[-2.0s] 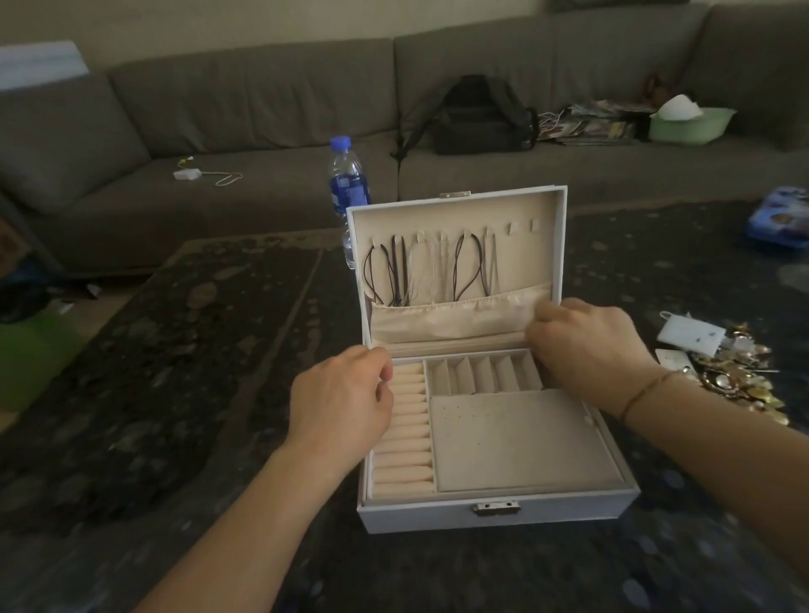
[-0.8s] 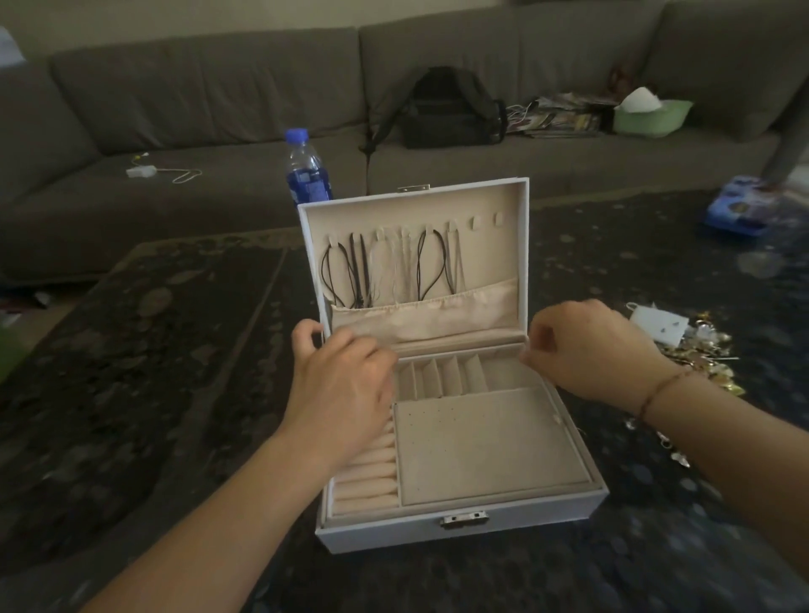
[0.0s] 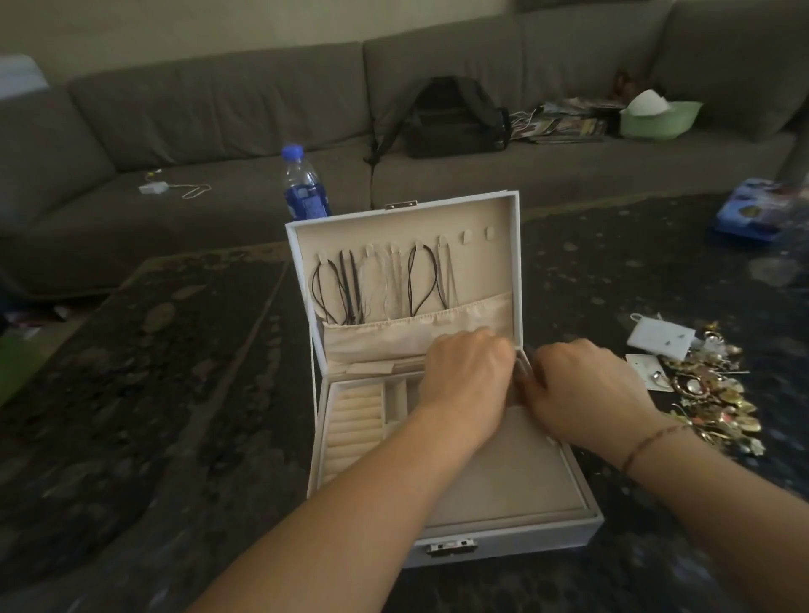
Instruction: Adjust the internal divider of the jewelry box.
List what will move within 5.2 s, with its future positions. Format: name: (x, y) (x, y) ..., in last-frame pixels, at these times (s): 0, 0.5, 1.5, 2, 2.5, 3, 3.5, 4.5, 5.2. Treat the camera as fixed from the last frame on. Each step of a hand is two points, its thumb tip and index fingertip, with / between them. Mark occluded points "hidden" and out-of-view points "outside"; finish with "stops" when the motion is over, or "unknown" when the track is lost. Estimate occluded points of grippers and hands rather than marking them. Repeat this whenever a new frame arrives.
beige jewelry tray insert: (461, 468) (463, 455) (444, 438) (442, 435) (442, 435) (442, 434) (437, 429) (440, 427) (371, 443)
left hand: (488, 352)/(494, 352) (493, 337)/(505, 323) (505, 327)/(494, 331) (393, 360)/(392, 354) (364, 355)/(414, 349) (359, 357)/(384, 366) (358, 354)/(385, 365) (368, 351)/(384, 349) (296, 335)/(284, 262)
right hand: (515, 361)/(540, 385) (523, 380)/(543, 399) (522, 354)/(539, 383) (525, 355)/(537, 384) (526, 354)/(538, 383) (528, 351)/(539, 381) (524, 341)/(539, 373) (520, 344)/(525, 358) (478, 344)/(474, 368)

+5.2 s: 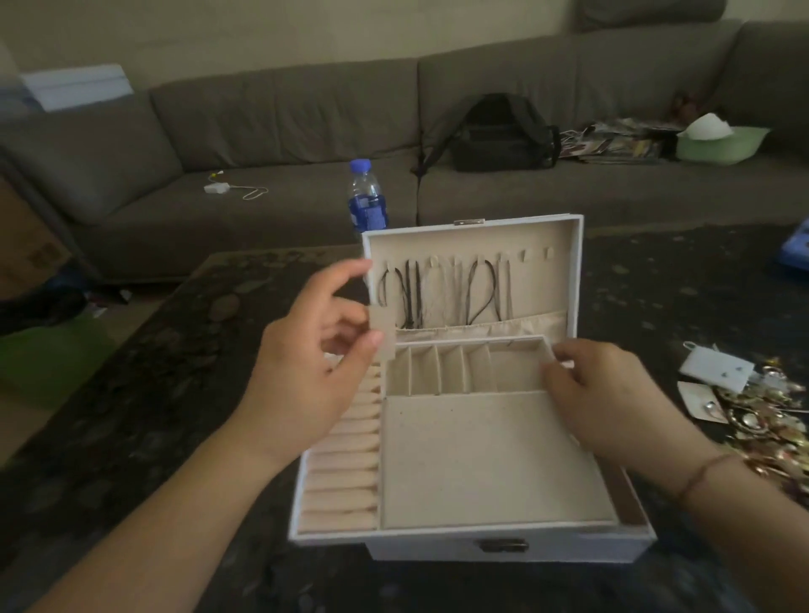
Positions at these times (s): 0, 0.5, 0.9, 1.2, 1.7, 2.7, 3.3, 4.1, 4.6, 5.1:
beige jewelry tray insert: (449, 436) (170, 525) (136, 550) stops
small beige divider: (382, 332) (257, 400) (245, 398) (256, 403) (286, 441) (302, 415) stops
left hand: (381, 334)/(382, 270) (237, 401)/(241, 383) (230, 400)/(218, 372) (239, 419)/(222, 366) (242, 478)/(239, 419) (226, 596)/(240, 421) (288, 542)/(311, 394) (748, 474)/(746, 441) (759, 405)/(754, 356) (737, 369)/(751, 361)
right hand: (539, 358)/(534, 380) (274, 423)/(272, 428) (237, 391)/(249, 423) (223, 402)/(229, 432) (258, 429)/(274, 448) (262, 404)/(292, 433) (468, 420)/(473, 440) outside (803, 495)/(795, 458) outside

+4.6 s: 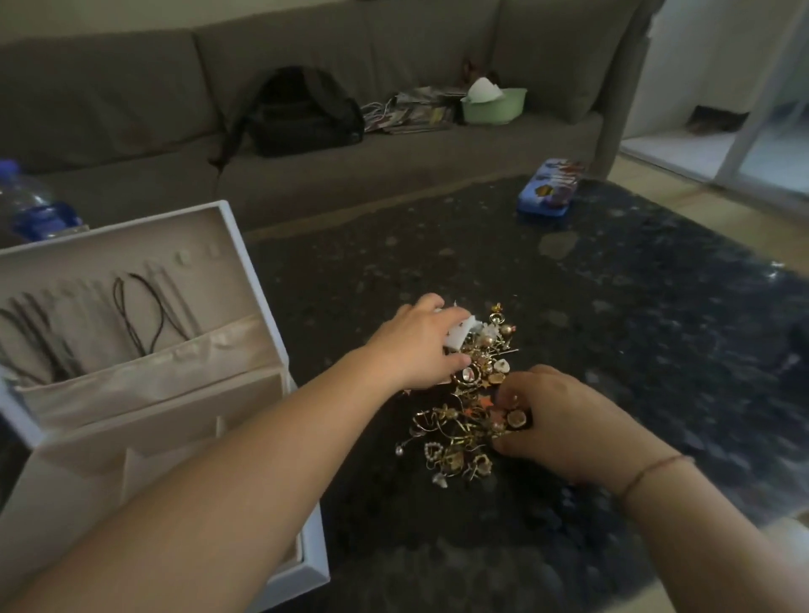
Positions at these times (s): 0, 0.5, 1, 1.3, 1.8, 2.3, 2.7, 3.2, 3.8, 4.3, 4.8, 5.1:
square card of stud earrings: (459, 330) (424, 332) (416, 352) (408, 354) (363, 356) (189, 487) (198, 554) (216, 506) stops
mint green bow earring: hidden hidden (450, 407) (450, 407) (450, 407) (450, 407) (450, 407) (450, 407) (450, 407) (450, 407) (441, 410) (437, 352)
left hand: (469, 357)/(469, 308) (419, 335)/(432, 323) (401, 366)/(409, 339) (399, 367)/(401, 341) (351, 375)/(353, 342) (81, 528)/(95, 503) (108, 578)/(89, 580) (106, 579)/(105, 563) (113, 597)/(81, 593) (139, 573)/(120, 581) (137, 568)/(138, 529) (287, 494)/(298, 443)
right hand: (485, 441)/(487, 403) (483, 344)/(491, 325) (424, 392)/(423, 338) (442, 384)/(438, 364) (361, 406)/(363, 320) (145, 561)/(132, 485) (163, 575)/(145, 563) (196, 473)/(197, 449) (309, 414)/(319, 434) (440, 343)/(422, 348) (442, 401)/(447, 415) (435, 320)/(428, 334)

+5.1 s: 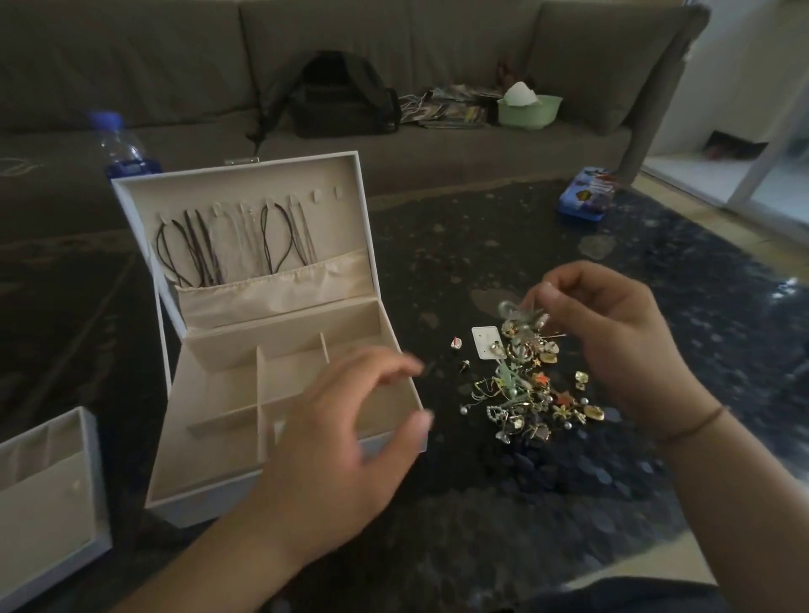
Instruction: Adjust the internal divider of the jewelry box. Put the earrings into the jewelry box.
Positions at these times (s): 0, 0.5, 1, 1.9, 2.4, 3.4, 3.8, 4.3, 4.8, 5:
mint green bow earring: (521, 322) (546, 288) (484, 340) (463, 358) (512, 362) (238, 374) (236, 383) (233, 395) stops
mint green bow earring: (511, 382) (511, 382) (511, 382) (544, 324) (528, 352) (241, 378) (242, 384) (243, 391) stops
left hand: (428, 414)/(429, 377) (517, 349)/(536, 351) (463, 296)/(517, 321) (469, 335)/(487, 332) (491, 323)/(562, 332) (210, 375)/(247, 360) (221, 387)/(256, 370) (251, 370)/(271, 354) (494, 384)/(504, 372) (501, 383)/(510, 373)
right hand: (536, 290)/(531, 300) (582, 238)/(579, 247) (535, 268)/(524, 289) (546, 329)/(543, 351) (536, 316)/(525, 313) (487, 327)/(471, 307) (497, 328)/(479, 309) (534, 319)/(517, 299) (525, 402)/(530, 401) (530, 398)/(531, 392)

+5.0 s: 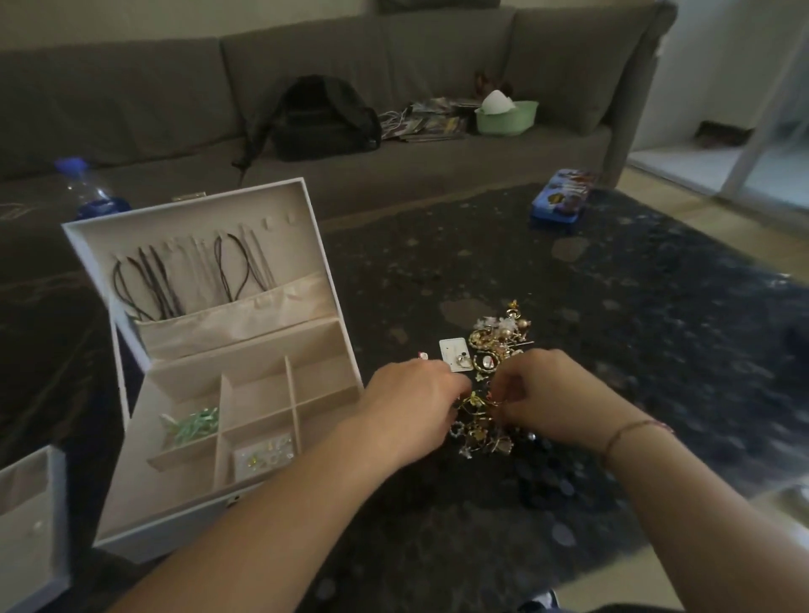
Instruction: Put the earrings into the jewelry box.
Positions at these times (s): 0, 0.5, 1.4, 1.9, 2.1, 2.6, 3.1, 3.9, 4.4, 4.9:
thin gold dangling earrings: (468, 399) (456, 408) (330, 372) (270, 379) (278, 391) (274, 389) stops
small white earring card: (455, 354) (455, 354) (455, 354) (455, 354) (455, 354) (455, 354) (455, 354) (458, 374) (463, 379) (463, 379)
left hand: (461, 396)/(472, 385) (461, 402)/(463, 404) (331, 397)/(331, 403) (267, 379)/(260, 399) (268, 381)/(264, 404) (292, 363)/(295, 373) (448, 340)/(448, 319) (448, 355)/(455, 345) (484, 349)/(482, 343) (496, 359)/(499, 361)
right hand: (492, 410)/(491, 404) (505, 389)/(511, 391) (366, 372)/(356, 363) (362, 373)/(354, 370) (368, 359)/(365, 361) (442, 328)/(429, 323) (529, 360)/(512, 354) (551, 369)/(542, 352) (548, 367)/(536, 347) (538, 358)/(530, 337)

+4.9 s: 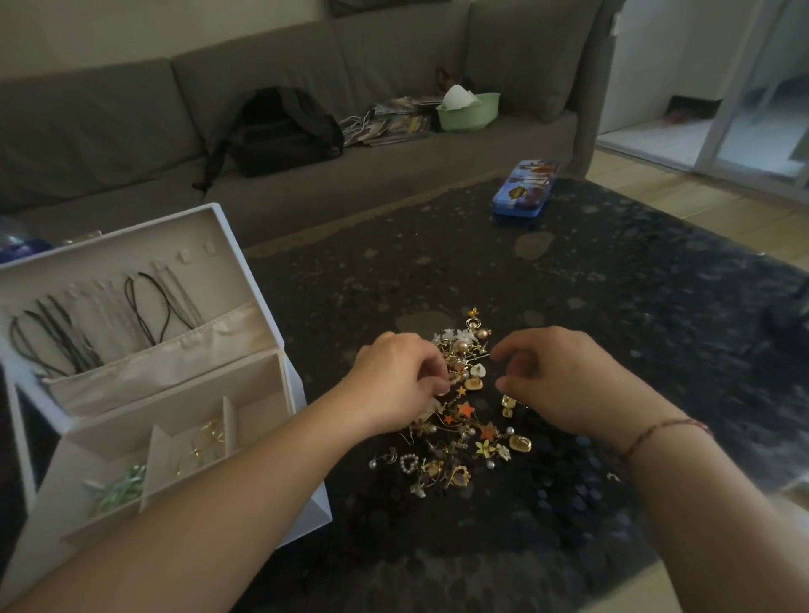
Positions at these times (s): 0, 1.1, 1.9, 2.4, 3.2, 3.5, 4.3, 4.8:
gold hoop earrings: (449, 378) (441, 361) (273, 417) (273, 412) hidden hidden hidden hidden
white flower earring: (447, 339) (447, 339) (447, 339) (447, 339) (447, 339) (447, 339) (408, 353) (373, 350)
left hand: (450, 380)/(451, 382) (431, 354)/(433, 348) (258, 406)/(264, 390) (263, 393)/(272, 388) (334, 340)/(340, 336) (413, 333)/(419, 315) (416, 329)/(422, 317) (371, 322)/(373, 309)
right hand: (491, 376)/(484, 353) (492, 331)/(484, 337) (264, 380)/(260, 390) (278, 337)/(292, 337) (439, 319)/(423, 313) (502, 341)/(485, 338) (484, 335)/(468, 312) (465, 346)/(456, 333)

